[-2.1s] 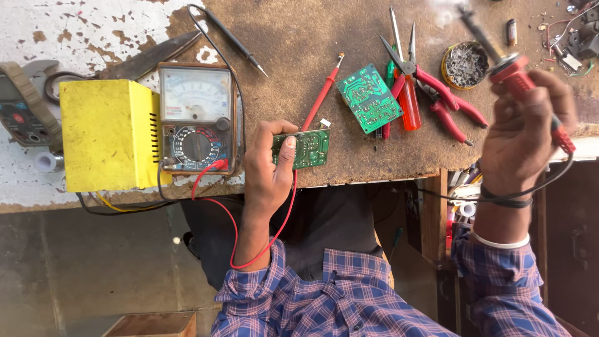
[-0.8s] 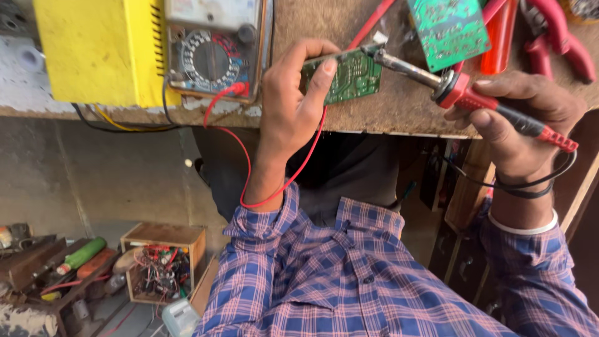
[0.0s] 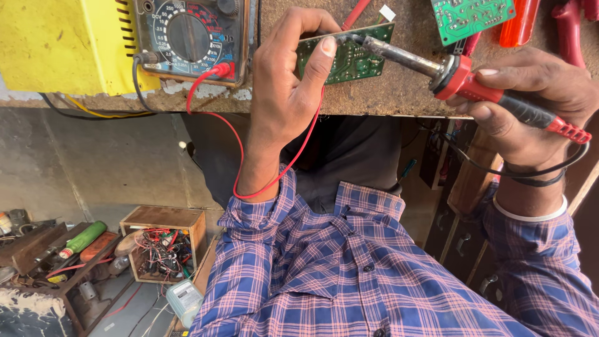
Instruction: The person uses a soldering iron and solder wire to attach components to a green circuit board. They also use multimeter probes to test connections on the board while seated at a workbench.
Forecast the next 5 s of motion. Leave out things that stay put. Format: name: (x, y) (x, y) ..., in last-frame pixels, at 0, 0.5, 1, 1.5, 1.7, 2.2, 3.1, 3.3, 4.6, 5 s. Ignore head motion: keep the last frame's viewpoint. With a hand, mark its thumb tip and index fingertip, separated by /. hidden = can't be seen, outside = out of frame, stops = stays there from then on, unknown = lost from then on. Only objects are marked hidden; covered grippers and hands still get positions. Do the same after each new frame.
red and black soldering iron: (464, 82) (458, 90) (462, 74) (453, 90) (444, 89) (457, 92) (452, 94) (451, 94) (439, 107) (446, 102)
right hand: (474, 110)/(486, 80) (463, 113)/(481, 88) (486, 88)/(488, 72) (458, 110)/(473, 89) (451, 115)/(466, 93) (468, 115)/(482, 93) (461, 117)/(477, 98) (459, 119)/(475, 101) (443, 134)/(458, 105) (455, 130)/(470, 109)

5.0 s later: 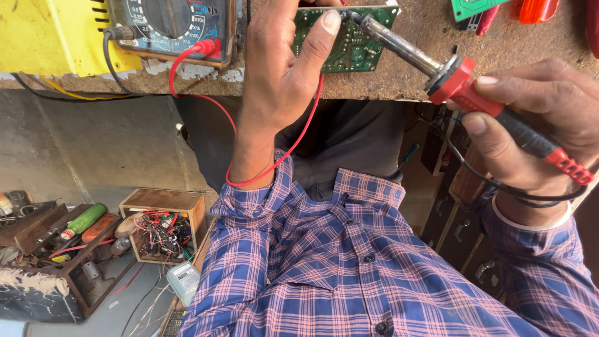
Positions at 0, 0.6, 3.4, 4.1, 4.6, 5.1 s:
red and black soldering iron: (460, 86) (463, 84) hidden outside outside hidden
green circuit board with white connector: (345, 39) (343, 41) (336, 25) (339, 28) (341, 42) (340, 41)
left hand: (334, 17)/(331, 8) (335, 17)/(331, 4) outside outside outside/(324, 5) (332, 3)/outside

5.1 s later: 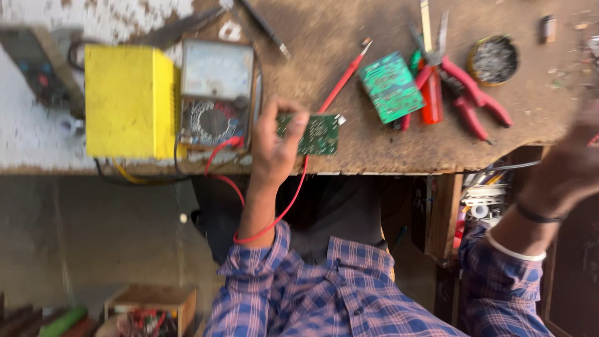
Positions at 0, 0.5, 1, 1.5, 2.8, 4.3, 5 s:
green circuit board with white connector: (311, 134) (318, 154) (339, 145) (360, 139) (327, 128) stops
black multimeter probe: (263, 26) (263, 26) (263, 26) (263, 26) (263, 26) (263, 26) (245, 59)
left hand: (303, 116)/(299, 113) (320, 140)/(310, 124) (329, 162)/(306, 99) (319, 155)/(306, 100) (278, 190)/(250, 177) (240, 24)/(222, 15) (328, 195)/(339, 211)
right hand: (526, 105)/(561, 87) (332, 187)/(351, 137) (350, 182)/(376, 134) (375, 179)/(394, 130) (349, 164)/(354, 151) (374, 164)/(369, 158) (367, 175)/(396, 135)

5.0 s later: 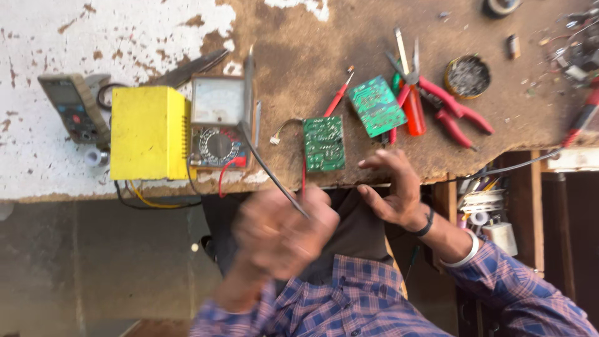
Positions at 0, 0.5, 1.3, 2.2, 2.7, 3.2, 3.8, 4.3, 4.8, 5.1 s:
green circuit board with white connector: (324, 143) (324, 143) (324, 143) (354, 156) (338, 135) (338, 142) (338, 142) (331, 151) stops
black multimeter probe: (248, 89) (304, 138) (369, 193) (407, 171) (405, 168) (389, 171) (372, 177) (372, 176) (371, 176) (369, 208)
red multimeter probe: (336, 100) (336, 100) (336, 100) (336, 100) (336, 100) (336, 100) (336, 100) (282, 153) (257, 198) (341, 227)
left hand: (321, 201)/(330, 212) (397, 270)/(401, 260) (301, 175)/(298, 161) (367, 197)/(353, 115) (351, 168)/(328, 103) (346, 176)/(341, 114) (293, 139)/(278, 116) (276, 192)/(259, 170) (260, 238)/(235, 207) (327, 277)/(333, 258)
right hand: (359, 186)/(382, 149) (339, 235)/(336, 211) (386, 202)/(361, 176) (441, 187)/(410, 158) (436, 188)/(408, 154) (406, 193)/(391, 149) (351, 176)/(358, 155) (351, 175)/(359, 155) (345, 183)/(360, 159) (349, 218)/(356, 195)

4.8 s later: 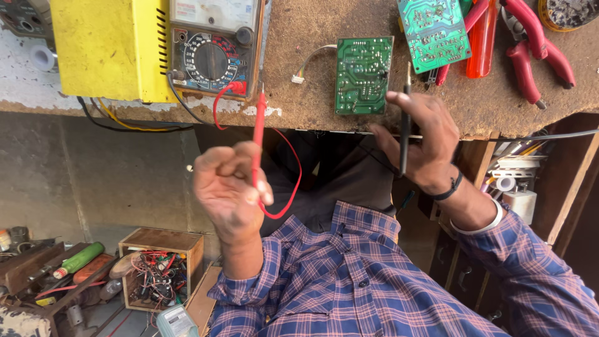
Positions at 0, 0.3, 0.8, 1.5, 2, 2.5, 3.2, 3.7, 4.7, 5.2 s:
black multimeter probe: (405, 122) (395, 162) (393, 174) (408, 144) (410, 145) (407, 142) (406, 144) (406, 144) (416, 140) (411, 138)
red multimeter probe: (258, 139) (361, 185) (361, 202) (339, 160) (341, 158) (343, 156) (339, 156) stops
left hand: (258, 188)/(228, 146) (335, 239)/(347, 222) (377, 198)/(370, 165) (365, 129)/(351, 116) (367, 131)/(357, 118) (366, 128)/(357, 116) stops
right hand: (370, 127)/(400, 98) (368, 171)/(386, 147) (371, 172)/(382, 156) (396, 132)/(394, 114) (395, 128)/(397, 116) (389, 127)/(390, 116) (388, 128)/(387, 117) (386, 129)/(387, 118) (402, 116)/(402, 106) (393, 119)/(395, 106)

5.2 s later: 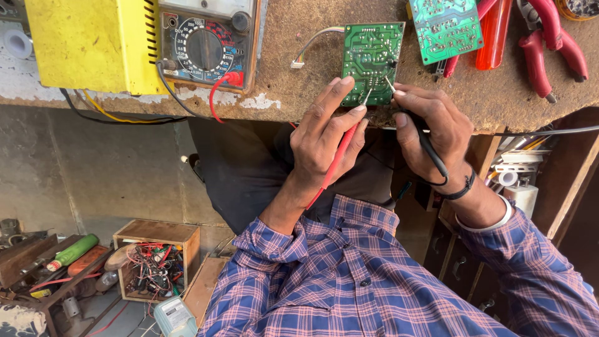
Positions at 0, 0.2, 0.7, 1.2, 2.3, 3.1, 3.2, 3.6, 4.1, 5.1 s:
black multimeter probe: (418, 131) (418, 131) (418, 131) (418, 132) (430, 132) (429, 134) (430, 135) stops
right hand: (399, 111)/(402, 97) (399, 111)/(401, 97) (399, 111)/(401, 97) (399, 112)/(402, 97) (407, 113)/(411, 95) stops

